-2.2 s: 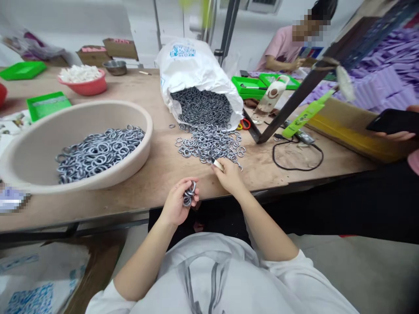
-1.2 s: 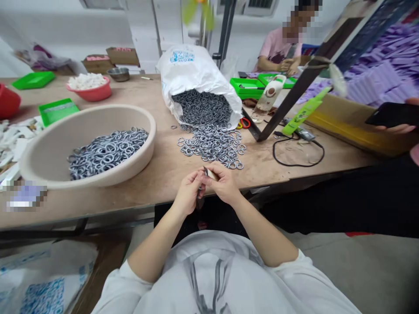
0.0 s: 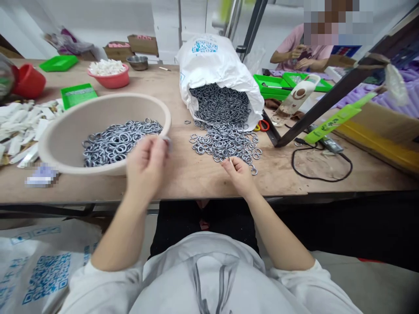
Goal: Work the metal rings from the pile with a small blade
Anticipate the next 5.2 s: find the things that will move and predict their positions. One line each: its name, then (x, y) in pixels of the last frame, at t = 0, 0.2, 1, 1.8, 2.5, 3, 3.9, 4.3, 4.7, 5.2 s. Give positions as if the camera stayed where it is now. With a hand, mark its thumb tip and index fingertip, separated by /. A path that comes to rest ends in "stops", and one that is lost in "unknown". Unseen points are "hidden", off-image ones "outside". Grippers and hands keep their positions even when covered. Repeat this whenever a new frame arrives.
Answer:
small blade with white handle: (231, 163) (239, 165) (252, 168) (249, 171) (223, 183) (215, 190) (217, 166) (210, 162) (207, 163) (218, 178)
bunch of metal rings: (165, 144) (134, 132) hidden hidden hidden hidden hidden hidden hidden hidden
bunch of metal rings: hidden hidden hidden hidden (211, 188) (211, 185) (205, 192) (185, 183) (182, 177) (210, 177)
left hand: (180, 151)/(185, 160) (140, 127)/(143, 125) (206, 128)/(203, 129) (209, 167)/(207, 169) (212, 178)/(212, 192) (212, 180)/(210, 192) (208, 189)/(210, 198) (190, 176)/(192, 177) (194, 174)/(194, 175) (212, 172)/(212, 183)
right hand: (222, 163)/(227, 173) (231, 162)/(237, 171) (245, 164)/(247, 174) (238, 167)/(238, 173) (213, 183)/(210, 182) (210, 194)/(220, 202) (210, 166)/(214, 172) (206, 164)/(208, 162) (205, 165)/(208, 164) (207, 179)/(208, 173)

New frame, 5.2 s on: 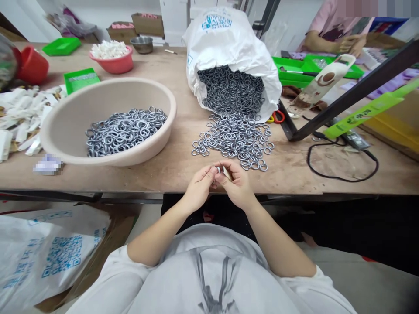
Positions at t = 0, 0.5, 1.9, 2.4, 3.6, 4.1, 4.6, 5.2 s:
small blade with white handle: (226, 173) (218, 179) (225, 159) (227, 166) (216, 174) (204, 151) (223, 160) (226, 176)
bunch of metal rings: (217, 172) (213, 173) (195, 175) (219, 176) (212, 171) (187, 180) (214, 171) (215, 175)
left hand: (219, 167)/(218, 177) (216, 162)/(212, 178) (197, 165)/(199, 165) (222, 174)/(220, 181) (216, 168)/(209, 180) (192, 173)/(196, 168) (215, 167)/(213, 177) (220, 169)/(214, 183)
right hand: (213, 174)/(214, 167) (217, 180)/(221, 188) (219, 160)/(217, 163) (223, 167)/(223, 175) (215, 172)/(223, 183) (202, 153)/(204, 154) (215, 159)/(217, 174) (224, 175)/(224, 183)

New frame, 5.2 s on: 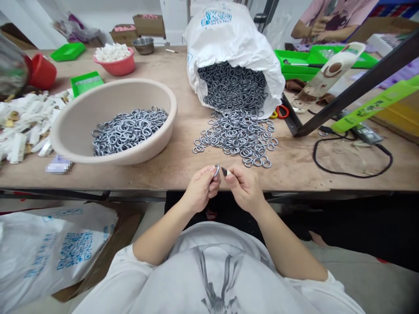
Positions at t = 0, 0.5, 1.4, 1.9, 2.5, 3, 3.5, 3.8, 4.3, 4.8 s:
small blade with white handle: (227, 173) (220, 155) (228, 165) (221, 176) (223, 150) (202, 148) (219, 163) (220, 178) (223, 167) (195, 141)
bunch of metal rings: (216, 172) (210, 182) (214, 176) (215, 176) (207, 187) (175, 182) (211, 180) (214, 176) (219, 187) (184, 182)
single metal ring: hidden hidden (189, 150) (189, 150) (189, 150) (192, 156) (213, 173) (215, 171) (220, 184) (184, 173)
left hand: (221, 166)/(215, 179) (213, 177)/(209, 191) (218, 163)/(219, 173) (219, 162)/(214, 176) (209, 173)/(206, 188) (177, 167)/(182, 171) (217, 167)/(214, 178) (216, 167)/(213, 179) (221, 178)/(217, 190) (188, 169)/(193, 170)
right hand: (224, 172)/(225, 179) (217, 155)/(220, 165) (218, 167)/(213, 166) (218, 179)/(223, 187) (218, 151)/(224, 164) (194, 151)/(196, 157) (215, 166)/(215, 167) (219, 178)/(220, 187) (223, 168)/(228, 180) (196, 143)/(199, 144)

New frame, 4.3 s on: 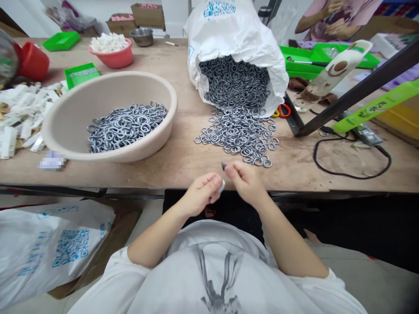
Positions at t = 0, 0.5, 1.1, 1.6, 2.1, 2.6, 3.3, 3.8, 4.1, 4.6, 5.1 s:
small blade with white handle: (225, 167) (196, 139) (226, 167) (225, 176) (211, 136) (228, 160) (222, 173) (216, 178) (210, 176) (203, 142) (226, 168)
bunch of metal rings: (220, 187) (184, 181) (216, 168) (218, 177) hidden hidden hidden hidden hidden hidden hidden
bunch of metal rings: hidden hidden hidden hidden hidden (211, 156) (213, 173) (212, 171) (206, 171) (189, 171) (217, 165)
single metal ring: (222, 185) (185, 173) hidden hidden hidden hidden hidden hidden hidden hidden hidden
left hand: (223, 178)/(218, 190) (189, 168)/(194, 169) (219, 163)/(216, 174) (223, 167)/(217, 178) unknown
right hand: (225, 168)/(229, 180) (197, 141)/(199, 142) (216, 168)/(218, 163) (222, 180)/(226, 190) (205, 142)/(211, 141) (215, 151)/(217, 157) (214, 177)/(219, 179) (210, 182)/(220, 190) (202, 179)/(205, 188) (203, 144)/(204, 141) (219, 160)/(217, 169)

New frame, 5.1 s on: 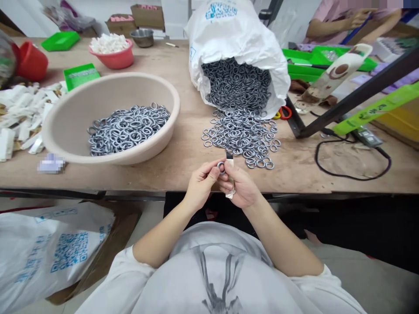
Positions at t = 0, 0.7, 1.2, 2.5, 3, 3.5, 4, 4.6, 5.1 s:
small blade with white handle: (230, 170) (232, 179) (227, 179) (236, 154) (214, 140) (230, 165) (221, 172) (217, 136) (211, 133)
bunch of metal rings: (221, 167) (219, 183) (219, 177) (218, 190) (188, 178) (219, 181) (216, 171) (206, 179) (189, 177)
left hand: (221, 167)/(223, 161) (224, 171)/(221, 186) (220, 173)/(217, 185) (216, 174)/(213, 194) (194, 164)/(198, 165) (229, 165)/(222, 178) (222, 160)/(217, 175) (210, 170)/(213, 174) (195, 163)/(195, 169)
right hand: (223, 163)/(220, 171) (220, 180)/(215, 173) (216, 182)/(216, 175) (232, 151)/(233, 166) (208, 144)/(208, 150) (223, 167)/(220, 165) (221, 174)/(224, 185) (209, 138)/(215, 142) (208, 137)/(211, 136)

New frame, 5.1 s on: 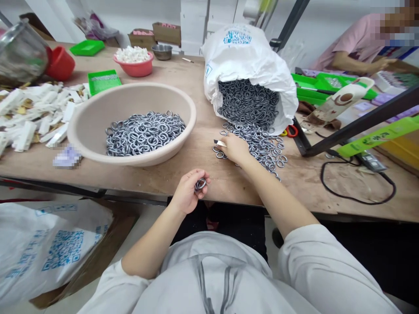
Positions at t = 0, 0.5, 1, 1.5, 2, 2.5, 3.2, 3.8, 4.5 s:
small blade with white handle: (220, 143) (227, 144) (246, 173) (249, 179) (236, 187) (243, 177) (243, 178) (234, 185) (225, 155)
bunch of metal rings: (200, 184) (197, 174) (228, 173) (232, 196) (229, 186) (219, 192) (227, 196) (223, 187) (154, 128)
left hand: (207, 171)/(206, 177) (211, 167)/(211, 170) (236, 173)/(231, 181) (241, 177)/(236, 190) (233, 177)/(226, 190) (228, 184)/(224, 194) (237, 180)/(233, 193) (229, 175)/(223, 190) (166, 116)/(163, 110)
right hand: (217, 146)/(220, 146) (220, 149)/(220, 150) (242, 173)/(241, 174) (238, 180)/(235, 177) (235, 190)/(239, 201) (237, 176)/(240, 175) (235, 180)/(233, 185) (235, 185)/(232, 192) (221, 160)/(225, 159)

